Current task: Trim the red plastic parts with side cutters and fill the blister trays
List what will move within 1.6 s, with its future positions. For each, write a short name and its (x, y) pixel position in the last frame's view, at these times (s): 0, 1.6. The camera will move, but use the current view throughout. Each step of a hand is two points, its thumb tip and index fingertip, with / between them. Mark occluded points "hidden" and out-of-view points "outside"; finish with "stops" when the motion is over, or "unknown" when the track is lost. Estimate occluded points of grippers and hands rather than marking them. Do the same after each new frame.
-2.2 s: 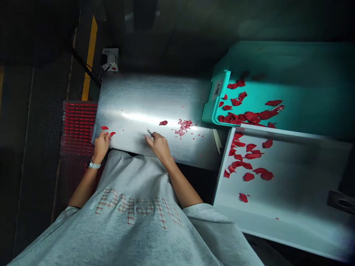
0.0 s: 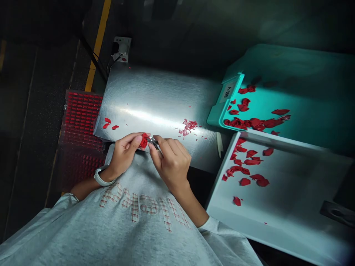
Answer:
metal side cutters: (155, 144) (146, 137)
red plastic part: (144, 140) (104, 131)
left hand: (143, 135)/(150, 138) (107, 132)/(107, 129)
right hand: (149, 143)/(151, 138) (142, 134)/(145, 145)

